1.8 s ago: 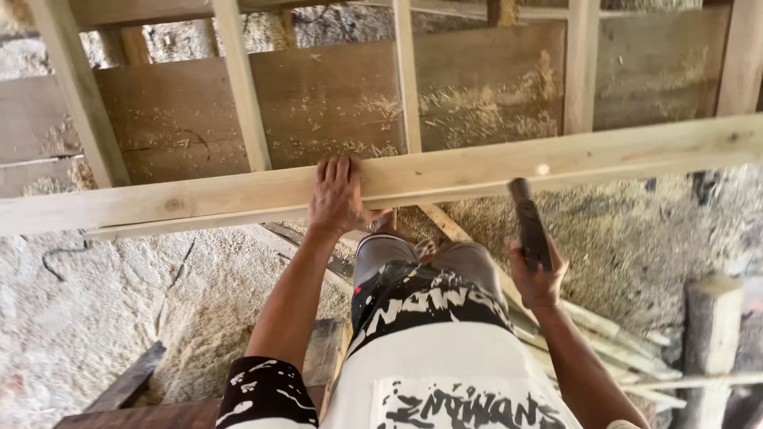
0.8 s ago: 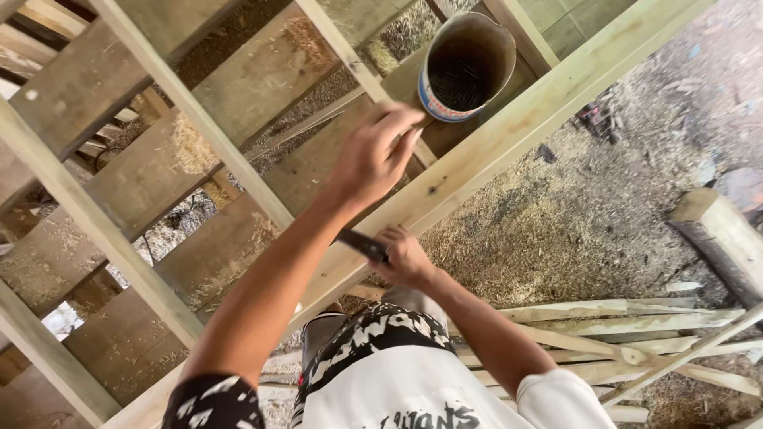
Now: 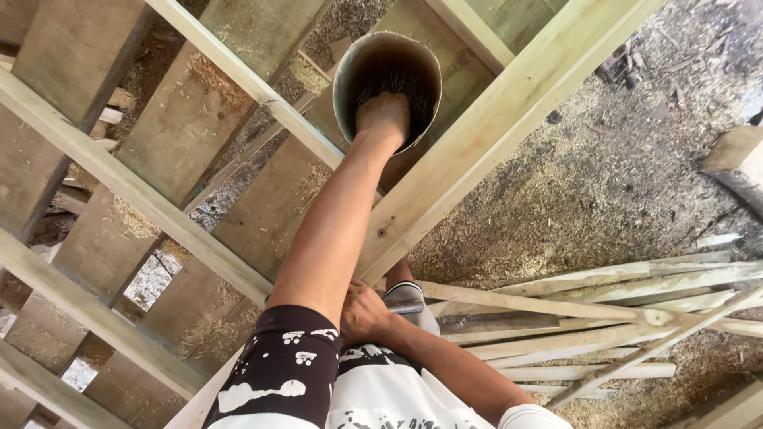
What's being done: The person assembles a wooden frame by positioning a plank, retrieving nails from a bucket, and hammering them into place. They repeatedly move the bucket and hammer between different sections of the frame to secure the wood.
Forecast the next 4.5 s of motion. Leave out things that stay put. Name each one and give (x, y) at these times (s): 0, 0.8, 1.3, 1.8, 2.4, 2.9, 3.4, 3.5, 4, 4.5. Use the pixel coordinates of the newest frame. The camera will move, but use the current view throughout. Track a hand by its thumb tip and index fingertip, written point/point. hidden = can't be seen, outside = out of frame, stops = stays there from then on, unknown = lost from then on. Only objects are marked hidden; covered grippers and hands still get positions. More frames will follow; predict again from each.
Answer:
black claw hammer: hidden (335, 326) (394, 240) (325, 303) (240, 396) (223, 417) (200, 424) (196, 428) outside outside
small steel nail: hidden hidden (213, 378) outside outside outside outside outside outside outside
left hand: (395, 115)/(400, 115) (300, 176)/(293, 166) (240, 354)/(235, 355) outside outside outside outside outside outside/(170, 427) outside/(171, 427)
right hand: (326, 337)/(318, 303) (341, 322)/(342, 305) (381, 248)/(379, 232) (322, 311)/(326, 310) (247, 414)/(255, 412) outside/(234, 428) outside/(215, 424) outside outside outside

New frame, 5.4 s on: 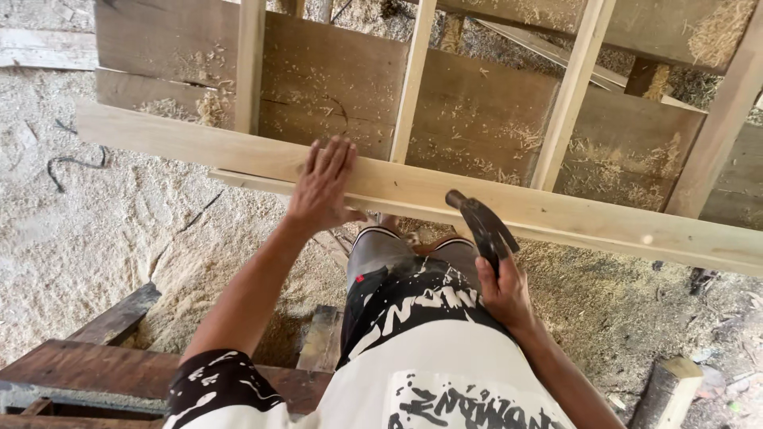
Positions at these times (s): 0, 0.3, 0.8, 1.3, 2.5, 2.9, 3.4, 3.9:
black claw hammer: (489, 244) (484, 260) (446, 232) (452, 237) (428, 215) (422, 202) (429, 204) (438, 208)
right hand: (481, 258)/(484, 242) (476, 278)/(480, 260) (439, 251)/(445, 229) (434, 249)/(438, 240) (423, 233)/(425, 217) (417, 218)/(424, 203) (422, 221)/(429, 205) (427, 226)/(437, 208)

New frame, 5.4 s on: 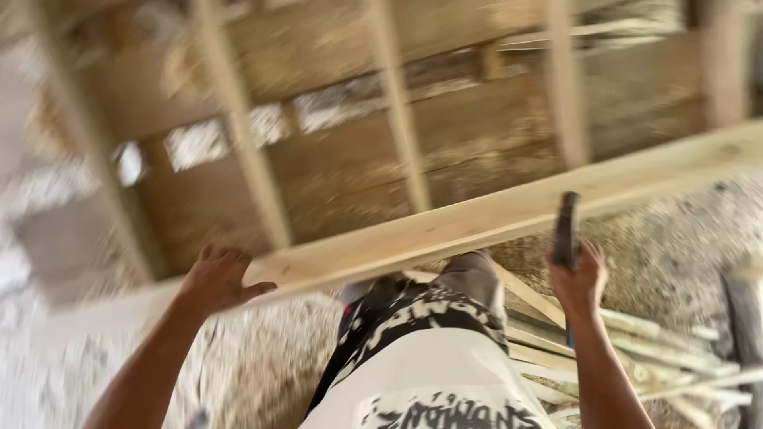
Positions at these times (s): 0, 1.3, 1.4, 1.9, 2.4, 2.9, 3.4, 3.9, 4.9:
black claw hammer: (566, 244) (611, 247) (610, 247) (623, 244) (592, 202) (616, 146) (473, 213) (350, 271) (277, 324)
small steel nail: hidden hidden hidden hidden hidden hidden (319, 316) (234, 331) (167, 283)
left hand: (271, 289)/(250, 259) (727, 82)/(716, 85) (726, 84)/(717, 86) (735, 85)/(731, 85) outside (431, 189)/(431, 184) (318, 319)/(320, 310) (236, 336)/(233, 324) (168, 283)/(168, 276)
right hand: (553, 249)/(564, 258) (569, 215)/(576, 207) (567, 220)/(576, 209) (580, 212)/(588, 202) (589, 202)/(603, 199) (598, 164)/(613, 157) (461, 229)/(459, 204) (353, 280)/(349, 270) (266, 345)/(270, 336)

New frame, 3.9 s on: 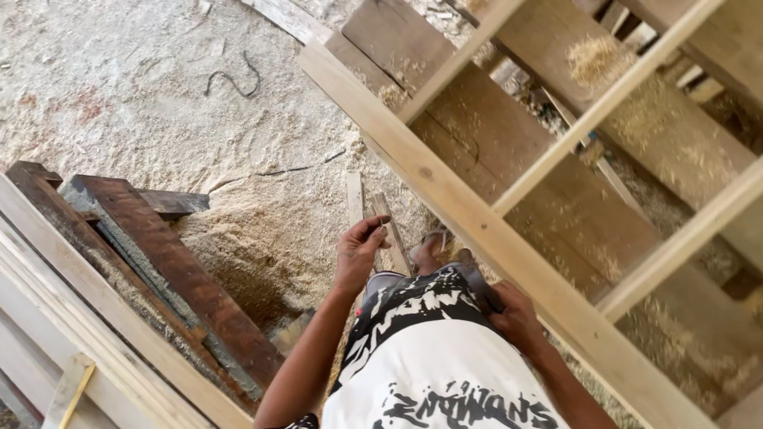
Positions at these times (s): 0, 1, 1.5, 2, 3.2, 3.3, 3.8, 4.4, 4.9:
black claw hammer: (486, 296) (402, 255) (382, 253) (390, 235) (384, 193) (390, 195) (398, 234) (393, 221) (406, 221)
small steel nail: (385, 224) (384, 135) stops
left hand: (383, 229)/(388, 219) (387, 142)/(393, 140) (389, 146)/(396, 144) (387, 148)/(393, 146) (395, 146)/(398, 148) (395, 146)/(400, 147) (357, 184)/(390, 117) (365, 180)/(392, 129) (364, 183)/(390, 122)
right hand: (479, 302)/(485, 294) (377, 257)/(385, 256) (358, 255)/(369, 249) (376, 232)/(380, 234) (374, 204)/(383, 207) (380, 204)/(388, 207) (380, 232)/(384, 233) (376, 218)/(387, 218) (393, 216)/(398, 217)

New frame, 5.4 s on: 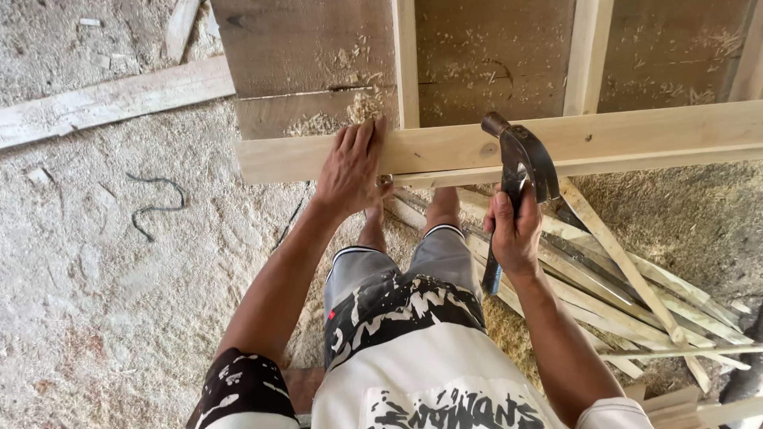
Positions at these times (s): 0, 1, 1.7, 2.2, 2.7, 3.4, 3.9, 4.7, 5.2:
black claw hammer: (513, 191) (516, 169) (558, 107) (562, 106) (519, 101) stops
left hand: (396, 195)/(378, 120) (395, 180)/(382, 121) (357, 220)/(354, 199) (281, 256)/(275, 267) (161, 261)/(189, 273) outside outside outside outside
right hand: (500, 193)/(495, 192) (496, 174)/(504, 165) (519, 93)/(531, 75) (530, 80)/(550, 68) (291, 78)/(300, 77) (273, 100)/(296, 122) (270, 105)/(281, 123) outside outside

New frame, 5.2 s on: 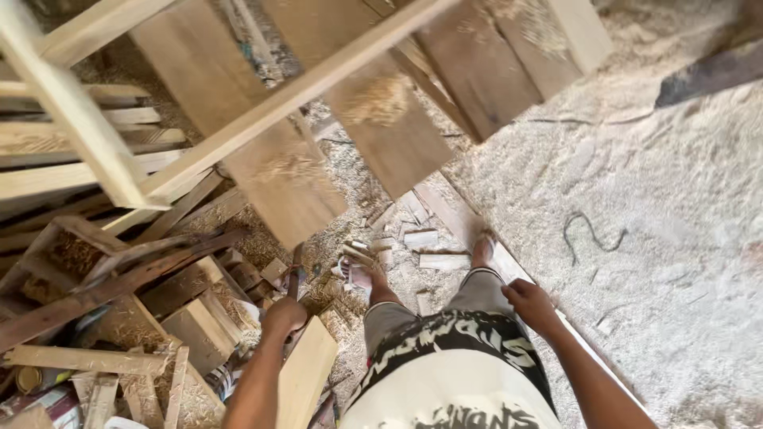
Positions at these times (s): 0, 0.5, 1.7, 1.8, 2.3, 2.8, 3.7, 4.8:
long metal pipe clamp with red jaws: (286, 316) (497, 289) (569, 40) (554, 46) outside outside (498, 69) (469, 32)
left hand: (298, 319)/(292, 322) (475, 332)/(466, 307) (560, 59)/(551, 50) (566, 43)/(541, 35) outside (565, 11)/(537, 6) (571, 9)/(542, 10) outside/(493, 2)
right hand: (499, 283)/(501, 291) (571, 255)/(561, 218) (659, 31)/(676, 27) (654, 13)/(665, 9) outside outside outside outside

